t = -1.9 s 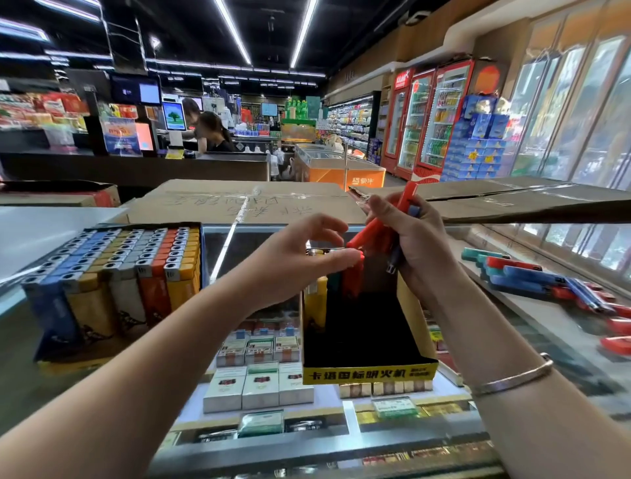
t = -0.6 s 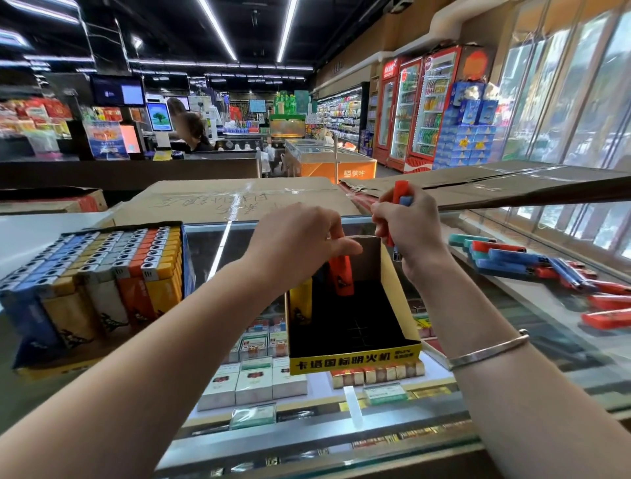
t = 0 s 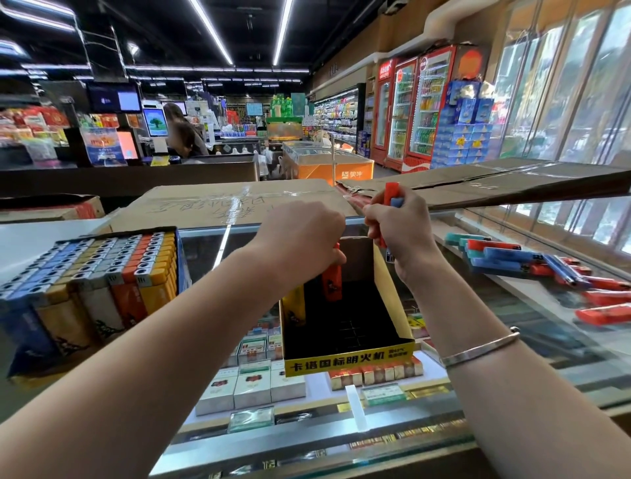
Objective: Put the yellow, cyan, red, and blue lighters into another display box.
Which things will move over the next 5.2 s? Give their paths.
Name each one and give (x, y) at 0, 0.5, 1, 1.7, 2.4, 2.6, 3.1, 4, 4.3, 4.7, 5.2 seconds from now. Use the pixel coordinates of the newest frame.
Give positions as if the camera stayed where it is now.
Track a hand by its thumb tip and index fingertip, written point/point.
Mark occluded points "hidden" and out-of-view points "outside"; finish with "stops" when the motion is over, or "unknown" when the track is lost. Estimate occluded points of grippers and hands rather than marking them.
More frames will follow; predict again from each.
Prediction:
red lighter: (332, 279) (330, 271) (318, 282) (318, 282) hidden hidden hidden hidden hidden hidden hidden
red lighter: (389, 201) (392, 199) (343, 221) (331, 267) (331, 282) stops
blue lighter: (393, 217) (389, 229) (371, 236) (380, 246) (373, 257) (373, 257) (367, 242) (364, 219) (356, 214) (344, 234) (349, 258)
left hand: (349, 248)/(329, 231) (333, 249)/(340, 236) (334, 247)/(330, 222) (330, 242)/(325, 230) (351, 251)/(342, 238) (349, 254)/(336, 246) (340, 268)/(345, 244) (359, 244)/(364, 227) (352, 230)/(356, 215) (336, 222)/(356, 212) (340, 234)/(357, 237)
right hand: (366, 206)/(369, 202) (372, 178)/(375, 189) (341, 196)/(344, 192) (358, 220)/(349, 209) (353, 240)/(338, 228) (353, 240)/(338, 229) (362, 193)/(349, 219) (359, 178)/(353, 211) (366, 171)/(353, 198) (355, 211)/(350, 225) (347, 241)/(341, 247)

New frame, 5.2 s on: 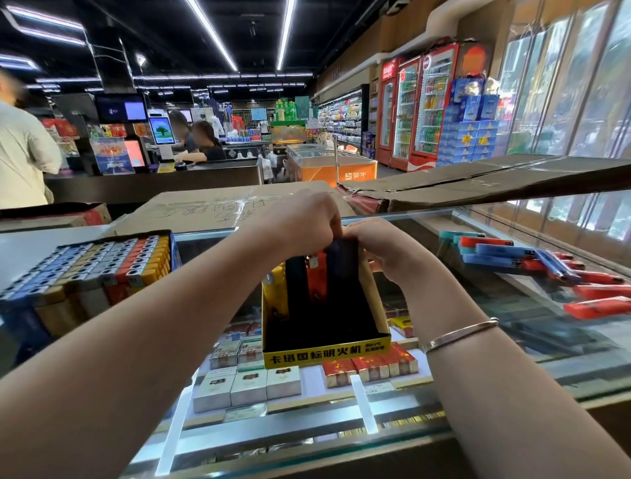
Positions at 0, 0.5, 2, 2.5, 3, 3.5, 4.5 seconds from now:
red lighter: (598, 307) (598, 307) hidden (599, 306) (589, 286) (500, 268) (336, 211)
red lighter: (601, 290) (601, 290) (601, 290) (601, 290) hidden hidden (343, 220)
left hand: (327, 233)/(344, 236) (344, 250)/(339, 238) (374, 277)/(339, 222) (372, 289)/(336, 222) (365, 297)/(335, 227) (349, 296)/(337, 228) (332, 247)/(330, 202)
right hand: (335, 240)/(330, 246) (338, 231)/(331, 241) (520, 268)/(529, 255) (596, 298)/(577, 296) (601, 303)/(598, 274) (495, 294)/(491, 280) (328, 190)/(334, 189)

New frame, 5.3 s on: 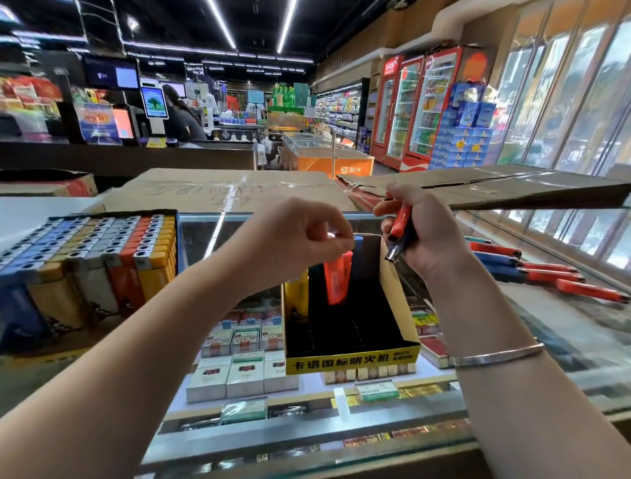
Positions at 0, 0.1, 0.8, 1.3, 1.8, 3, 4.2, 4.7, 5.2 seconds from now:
red lighter: (337, 277) (337, 291) (340, 287) (340, 286) (339, 285) hidden hidden hidden hidden
red lighter: (399, 222) (399, 222) (396, 224) (389, 214) (360, 218) (345, 288) (356, 295) stops
blue lighter: (402, 241) (402, 241) (400, 241) (399, 235) (386, 241) (401, 232) (387, 218) (353, 210) (359, 239)
left hand: (353, 247)/(356, 246) (360, 261)/(360, 264) (364, 271)/(349, 243) (351, 261)/(367, 254) (357, 248)/(364, 208) (361, 263)/(374, 244) (376, 245)/(375, 219) (329, 202)/(349, 184) (358, 222)/(372, 210)
right hand: (384, 185)/(383, 193) (384, 185)/(382, 193) (382, 186)/(380, 193) (387, 181)/(385, 191) (362, 178)/(367, 192) (398, 173)/(393, 196) (413, 161)/(399, 186) (383, 180)/(378, 194) (349, 237)/(344, 244)

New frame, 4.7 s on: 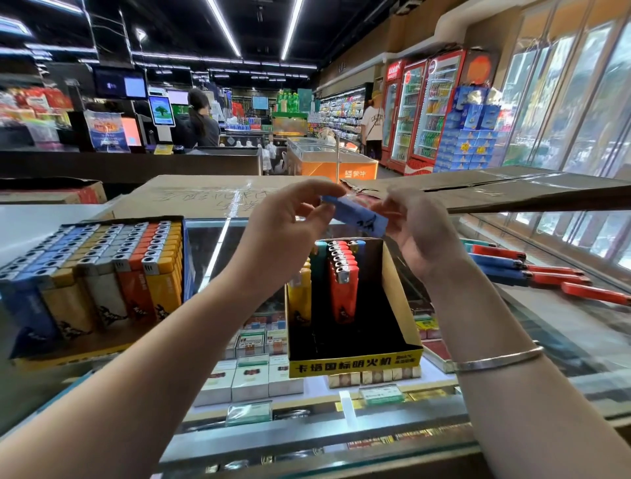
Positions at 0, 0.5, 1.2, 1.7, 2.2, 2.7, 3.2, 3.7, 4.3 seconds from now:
blue lighter: (356, 215) (362, 244) (360, 258) (362, 268) (399, 257) stops
cyan lighter: hidden hidden (483, 250) (483, 250) (483, 250) (473, 250) (469, 254) (475, 256) (469, 249)
blue lighter: hidden (504, 263) (504, 263) (504, 263) (504, 263) (495, 265) (487, 266) (479, 268) (473, 258)
left hand: (332, 208)/(351, 191) (361, 227)/(375, 215) (363, 238)/(367, 232) (376, 237)/(369, 239) (349, 292)/(323, 214) (365, 298)/(335, 221) (373, 292)/(340, 219) stops
right hand: (386, 186)/(380, 200) (353, 242)/(347, 249) (357, 236)/(350, 245) (356, 237)/(352, 245) (362, 230)/(358, 242) (474, 249)/(471, 248) (473, 261)/(468, 253) (479, 268)/(485, 258) (479, 268)/(475, 255)

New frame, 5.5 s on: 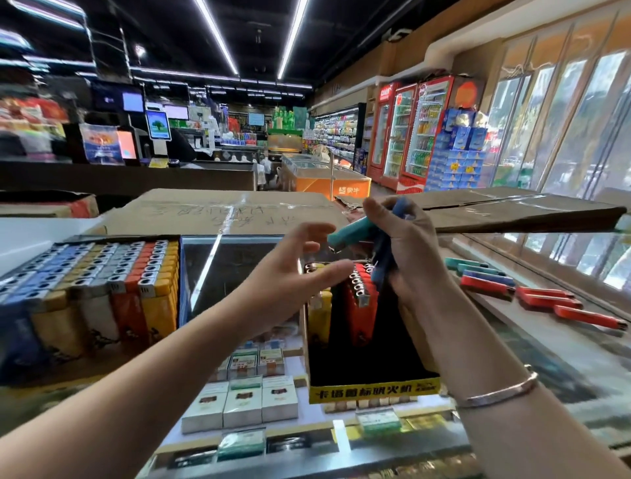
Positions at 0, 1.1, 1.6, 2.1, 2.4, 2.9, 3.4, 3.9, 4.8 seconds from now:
cyan lighter: (352, 234) (341, 275) (342, 291) stops
blue lighter: (387, 232) (412, 246) (413, 245) (371, 237) (353, 232) (387, 278) (382, 292) stops
blue lighter: (382, 263) (410, 269) (410, 263) (397, 264) (394, 263) (416, 255) (416, 254) (417, 247) (359, 234)
left hand: (359, 266)/(342, 233) (346, 257)/(354, 244) (353, 269)/(351, 269) (354, 254)/(349, 238) (328, 240)/(330, 226) (389, 257)/(401, 247) (384, 271)/(391, 266) (400, 280)/(395, 275) (355, 253)/(358, 223)
right hand: (365, 199)/(378, 211) (399, 210)/(397, 220) (417, 196)/(404, 217) (369, 203)/(378, 208) (375, 196)/(374, 208) (427, 207)/(415, 215) (431, 208)/(414, 217) (445, 198)/(421, 217) (364, 209)/(369, 220)

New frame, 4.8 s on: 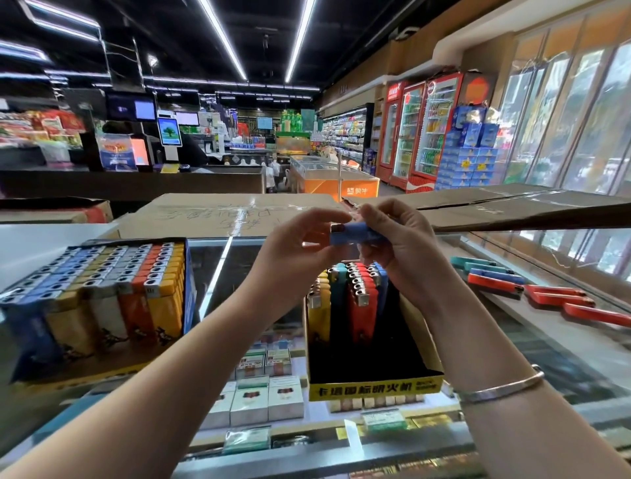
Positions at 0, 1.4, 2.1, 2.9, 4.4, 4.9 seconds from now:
blue lighter: (356, 233) (381, 305) (389, 298) stops
red lighter: (494, 284) (494, 284) (494, 284) hidden (469, 262) (461, 266)
left hand: (354, 252)/(356, 222) (386, 270)/(382, 262) (356, 330)/(353, 242) (352, 323)/(320, 240) (355, 325)/(328, 236) (354, 327)/(329, 237)
right hand: (363, 208)/(368, 219) (374, 274)/(367, 265) (365, 255)/(363, 261) (473, 284)/(488, 267) (471, 282)/(484, 266) (469, 287)/(480, 273)

